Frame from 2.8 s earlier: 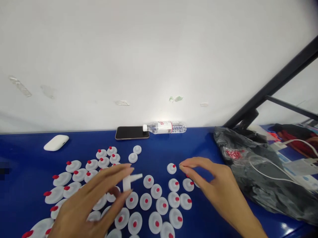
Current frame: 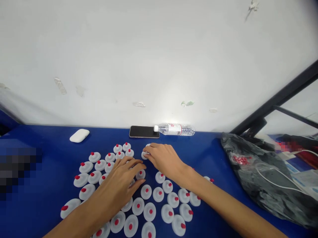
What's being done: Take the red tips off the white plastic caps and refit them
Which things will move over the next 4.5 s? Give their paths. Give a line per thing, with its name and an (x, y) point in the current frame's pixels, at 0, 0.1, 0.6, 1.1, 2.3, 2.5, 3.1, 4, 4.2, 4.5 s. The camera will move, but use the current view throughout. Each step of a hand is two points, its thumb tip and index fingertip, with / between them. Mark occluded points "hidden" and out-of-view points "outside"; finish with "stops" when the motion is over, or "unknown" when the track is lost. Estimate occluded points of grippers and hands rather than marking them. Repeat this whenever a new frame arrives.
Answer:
white plastic nozzle cap: (145, 155) (146, 154) (141, 169) (143, 171) (150, 196) (152, 201) (163, 157) (153, 168) stops
white plastic nozzle cap: (149, 146) (149, 146) (149, 146) (149, 146) (149, 146) (149, 146) (149, 146) (141, 169) (141, 173) (141, 172)
small red tip: (193, 168) (193, 168) (193, 168) (191, 166) (165, 198) (165, 196) (165, 160) (156, 165) stops
left hand: (142, 176)/(146, 169) (142, 172)/(145, 159) (146, 176)/(146, 153) (147, 178)/(146, 156) unknown
right hand: (147, 153)/(145, 151) (147, 153)/(146, 155) (194, 148)/(190, 144) (193, 165)/(192, 168) (170, 218)/(148, 173) (169, 211)/(148, 176) (162, 163)/(165, 163) (147, 160)/(144, 162) (176, 156)/(171, 156) (197, 167)/(196, 169)

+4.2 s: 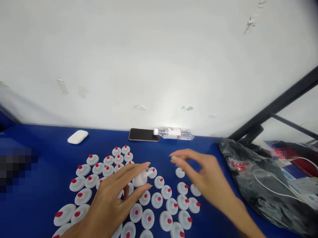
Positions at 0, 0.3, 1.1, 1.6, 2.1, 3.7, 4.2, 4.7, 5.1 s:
white plastic nozzle cap: (141, 178) (140, 177) (144, 180) (147, 186) (150, 199) (160, 165) (160, 165) hidden hidden
small red tip: (195, 180) (195, 180) (193, 176) (161, 183) (161, 196) (162, 163) (162, 163) hidden hidden
white cap with red tip: (180, 173) (180, 173) (180, 173) (180, 173) (180, 173) (180, 173) (177, 173) (162, 164) (162, 164)
white cap with red tip: (182, 188) (182, 188) (182, 188) (182, 188) (182, 188) (182, 188) (176, 185) hidden hidden
white cap with red tip: (194, 205) (194, 205) (194, 205) (194, 205) (194, 205) (194, 205) (193, 212) hidden hidden
white cap with red tip: (166, 192) (166, 192) (166, 192) (166, 192) (166, 192) (166, 192) (166, 192) (161, 196) (161, 197)
white cap with red tip: (126, 149) (126, 149) (126, 149) (126, 149) (126, 149) (126, 149) (133, 147) stops
white cap with red tip: (116, 152) (116, 152) (116, 152) (116, 152) (116, 152) (116, 152) (123, 145) stops
white cap with red tip: (128, 157) (128, 157) (128, 157) (128, 157) (128, 157) (128, 157) (140, 154) hidden hidden
left hand: (148, 183)/(150, 165) (147, 181)/(150, 165) (150, 184)/(153, 169) (150, 191)/(151, 176) (153, 200)/(154, 184) unknown
right hand: (177, 162)/(172, 161) (197, 172)/(195, 175) (198, 178)/(192, 179) (160, 186)/(162, 183) (160, 192)/(146, 179) (218, 162)/(198, 157) (183, 169)/(171, 158) (173, 171)/(161, 158) (183, 158)/(169, 147)

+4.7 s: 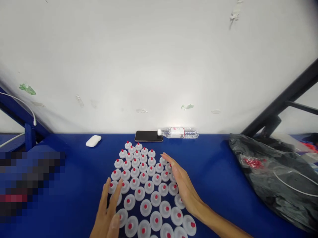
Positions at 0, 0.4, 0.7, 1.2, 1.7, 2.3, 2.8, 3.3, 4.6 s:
left hand: (119, 210)/(115, 183) (107, 158)/(110, 143) (118, 140)/(126, 136) (125, 146)/(134, 139) (130, 148)/(136, 139) (124, 147)/(133, 139) (120, 147)/(132, 140) (123, 147)/(133, 141) (131, 148)/(138, 140)
right hand: (172, 165)/(163, 155) (181, 153)/(170, 145) (171, 145)/(159, 141) (161, 143)/(151, 140) (160, 144)/(149, 141) (166, 141)/(153, 141) (166, 141)/(153, 143) (164, 142)/(153, 143) (163, 144)/(153, 145)

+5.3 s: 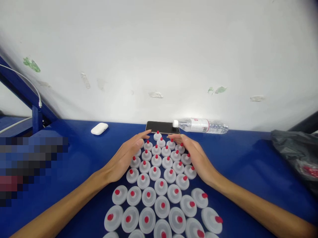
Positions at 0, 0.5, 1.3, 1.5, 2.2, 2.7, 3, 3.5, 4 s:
left hand: (142, 137)/(151, 131) (142, 138)/(152, 132) (142, 138)/(151, 132) (142, 138)/(151, 133) (125, 133)/(135, 129) (133, 135)/(139, 131) (136, 137)/(139, 132) (139, 137)/(140, 132) (140, 139)/(143, 136)

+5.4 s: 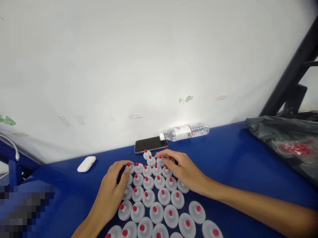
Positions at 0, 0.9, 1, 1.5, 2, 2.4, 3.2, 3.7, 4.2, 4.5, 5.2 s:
white plastic nozzle cap: (130, 169) (130, 169) (130, 169) (130, 169) (130, 169) (131, 169) (129, 170) (107, 175) (112, 179) (113, 178) (115, 176)
small red tip: (129, 164) (129, 164) (129, 164) (129, 164) (129, 164) (130, 165) hidden hidden (117, 171) (120, 169) (123, 168)
left hand: (130, 166)/(133, 164) (127, 168)/(134, 167) (127, 168)/(135, 167) (127, 170)/(136, 168) (128, 169)/(136, 168) (129, 168)/(135, 166) (127, 165)/(130, 164) (115, 166)/(120, 161) (118, 173)/(124, 172) (119, 173)/(127, 172) (119, 171)/(125, 169)

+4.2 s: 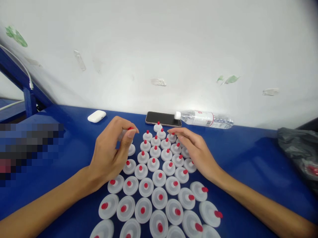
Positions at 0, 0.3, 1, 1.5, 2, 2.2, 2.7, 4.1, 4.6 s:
white plastic nozzle cap: (123, 135) (124, 134) (127, 134) (129, 133) (111, 131) (111, 134) (93, 152) (109, 133) (109, 134)
small red tip: (131, 129) (133, 128) (136, 128) (138, 129) hidden hidden hidden (133, 136) (133, 136)
left hand: (132, 130)/(138, 133) (133, 131)/(140, 133) (133, 130)/(139, 130) (138, 132)/(142, 119) (126, 135)/(119, 109) (123, 137)/(119, 128) (91, 138)/(106, 163) (115, 133)/(120, 127) (120, 135)/(124, 133)
right hand: (179, 135)/(170, 133) (180, 135)/(170, 134) (179, 134)/(170, 133) (199, 128)/(182, 134) (106, 128)/(121, 137) (104, 129)/(121, 139) (86, 130)/(109, 155) (138, 138)/(139, 136) (137, 148)/(138, 148)

